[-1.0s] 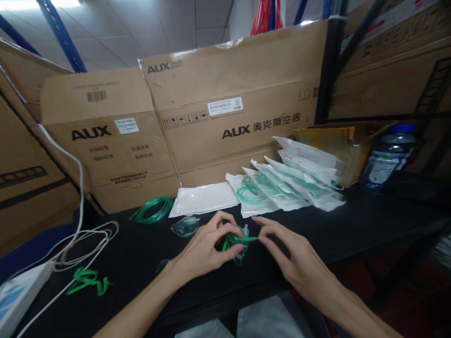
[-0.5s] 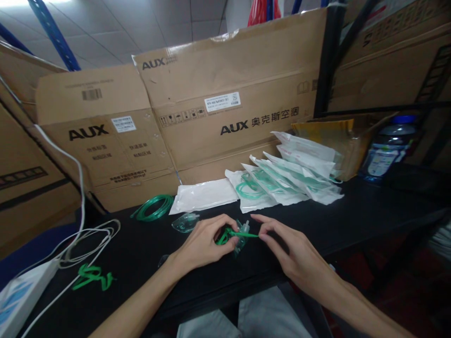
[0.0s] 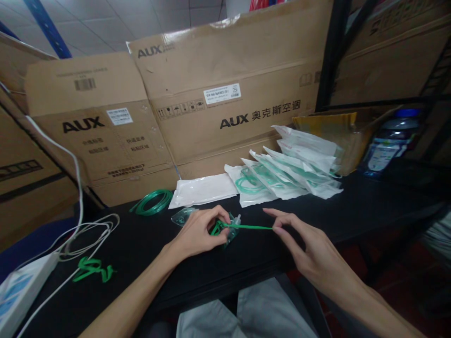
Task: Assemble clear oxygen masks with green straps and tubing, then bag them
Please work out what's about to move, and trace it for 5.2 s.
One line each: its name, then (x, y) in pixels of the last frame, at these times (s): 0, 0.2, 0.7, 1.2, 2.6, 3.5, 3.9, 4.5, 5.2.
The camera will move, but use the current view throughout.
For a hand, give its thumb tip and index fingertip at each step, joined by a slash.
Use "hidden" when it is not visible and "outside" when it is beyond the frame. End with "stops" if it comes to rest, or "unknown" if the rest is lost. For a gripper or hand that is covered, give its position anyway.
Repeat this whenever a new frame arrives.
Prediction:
clear oxygen mask with green strap: (227, 230) (224, 227) (236, 209) (245, 211) (244, 224) (243, 228) (243, 227) (249, 223) (252, 223)
coil of green tubing: (153, 202) (153, 202) (153, 202) (153, 202) (159, 197) (143, 194) (134, 192) (98, 177) (106, 155)
left hand: (223, 231)/(227, 224) (221, 230)/(225, 223) (226, 219)/(227, 220) (234, 228)/(233, 233) (164, 195)/(160, 200) unknown
right hand: (277, 228)/(275, 233) (275, 226)/(274, 231) (234, 224)/(230, 209) (243, 216)/(248, 198) (241, 227)/(237, 224) (239, 230)/(237, 227) (239, 231)/(237, 228) (244, 225)/(246, 220) (245, 229)/(237, 215)

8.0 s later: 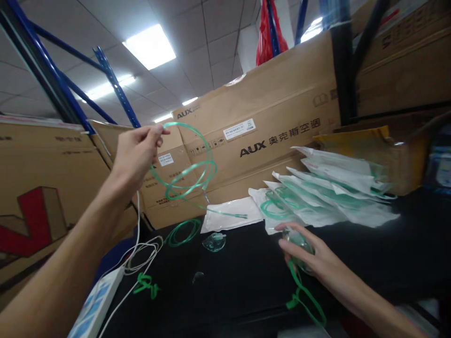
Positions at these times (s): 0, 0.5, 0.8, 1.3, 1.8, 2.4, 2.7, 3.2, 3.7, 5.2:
clear oxygen mask with green strap: (297, 242) (304, 249) (282, 258) (252, 225) (260, 242) (272, 240) (269, 250) (272, 283) (266, 271) (267, 248)
coil of green tubing: (183, 164) (248, 270) (247, 273) (244, 270) (245, 279) (251, 286) (252, 287) (245, 281) (247, 275) (247, 284)
left hand: (163, 127)/(169, 135) (262, 313)/(264, 285) (248, 314)/(253, 294) (269, 309)/(267, 284) (244, 312)/(265, 307) (236, 330)/(257, 327) (213, 294)/(230, 290) (229, 260)/(233, 248) (245, 247)/(246, 244) (251, 251)/(257, 250)
right hand: (280, 238)/(277, 230) (285, 251)/(284, 241) (274, 269)/(262, 255) (251, 232)/(244, 224) (263, 250)/(254, 240) (275, 251)/(264, 240) (272, 258)/(259, 246) (270, 296)/(252, 272) (256, 291)/(259, 279) (256, 251)/(259, 255)

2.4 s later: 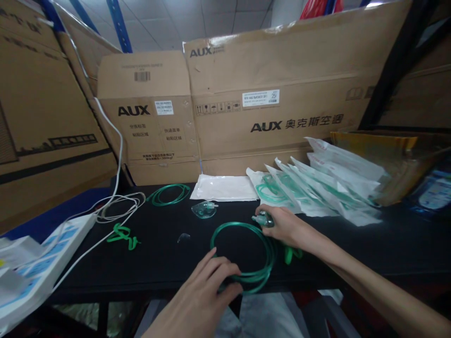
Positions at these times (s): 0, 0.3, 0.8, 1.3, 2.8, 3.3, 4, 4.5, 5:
clear oxygen mask with green strap: (264, 219) (262, 227) (264, 256) (264, 245) (264, 225) (261, 225) (259, 224) (260, 226) (261, 227)
coil of green tubing: (242, 255) (242, 257) (231, 249) (234, 245) (236, 253) (237, 255) (238, 254) (236, 258) (237, 258)
left hand: (221, 291)/(243, 291) (201, 256)/(218, 256) (219, 228)/(225, 219) (237, 220)/(238, 217) (247, 225)/(251, 224) (246, 224)/(250, 225) (244, 214)/(244, 226) (245, 221)/(242, 230) (245, 221)/(248, 221)
right hand: (266, 229)/(256, 217) (264, 234)/(253, 222) (259, 266)/(245, 243) (251, 261)/(253, 251) (254, 226)/(252, 230) (252, 224)/(250, 229) (251, 218)/(252, 226) (251, 223)/(251, 229) (252, 218)/(253, 228)

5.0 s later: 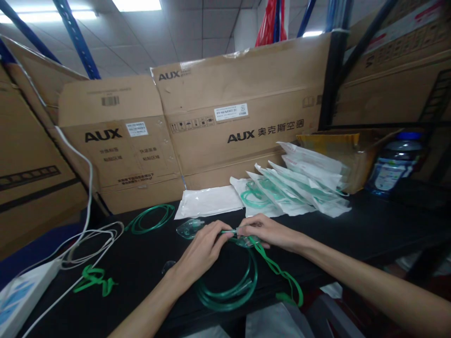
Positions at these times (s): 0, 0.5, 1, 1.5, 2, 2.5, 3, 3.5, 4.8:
clear oxygen mask with green strap: (247, 238) (247, 236) (247, 233) (247, 239) (246, 239) (243, 239) (245, 234) (245, 228) (209, 177)
coil of green tubing: (227, 277) (226, 279) (227, 276) (227, 283) (226, 282) (228, 281) (223, 282) (223, 274) (211, 204)
left hand: (231, 235)/(234, 234) (232, 236)/(232, 248) (230, 230)/(229, 248) (232, 237)/(233, 238) (232, 237)/(235, 234) (227, 235)/(230, 247) (223, 241)/(228, 236) (215, 240)/(220, 233) (193, 196)/(195, 190)
right hand: (236, 230)/(240, 240) (238, 238)/(238, 243) (236, 236)/(236, 239) (236, 232)/(241, 243) (237, 233)/(240, 242) (235, 241)/(230, 240) (236, 239)/(234, 227) (234, 233)/(239, 230) (223, 187)/(219, 194)

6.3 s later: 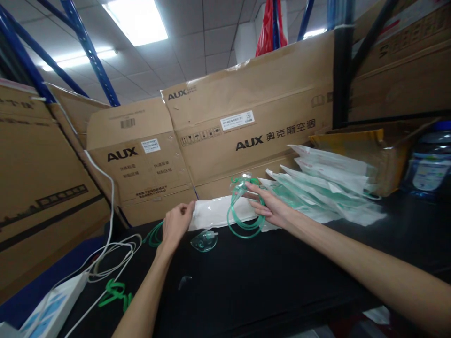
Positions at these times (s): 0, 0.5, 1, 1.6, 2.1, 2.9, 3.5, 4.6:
clear oxygen mask with green strap: (245, 186) (250, 194) (253, 182) (311, 242) (319, 237) (325, 244) (311, 254) (268, 241)
coil of green tubing: (247, 211) (257, 217) (259, 204) (321, 274) (322, 268) (323, 274) (314, 298) (272, 295)
white and clear pouch: (219, 212) (225, 206) (231, 218) (241, 235) (242, 231) (240, 229) (246, 233) (241, 216)
left hand: (196, 202)/(194, 212) (197, 213)/(195, 215) unknown
right hand: (245, 186)/(247, 192) (243, 191)/(250, 196) (250, 179)/(259, 186) (319, 236)/(327, 248) (313, 242)/(326, 258) (320, 245)/(311, 242) (310, 258)/(297, 250) (262, 245)/(262, 232)

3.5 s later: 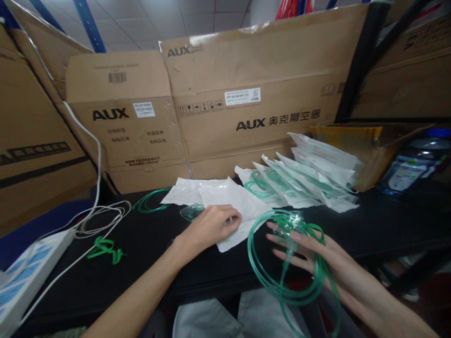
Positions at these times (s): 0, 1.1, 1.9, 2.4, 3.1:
clear oxygen mask with green strap: (290, 227) (255, 214) (249, 219) (246, 216) (233, 207)
coil of green tubing: (286, 260) (251, 256) (253, 248) (252, 237) (242, 218)
white and clear pouch: (234, 208) (232, 192) (230, 198) (231, 204) (240, 212)
left hand: (238, 221)/(242, 223) (251, 224)/(258, 223) (248, 224)/(250, 215) (248, 229)/(251, 225) (252, 229)/(257, 226)
right hand: (289, 230)/(279, 224) (249, 216)/(250, 207) (263, 218)/(253, 216) (261, 218)/(248, 214) (247, 234)/(252, 217)

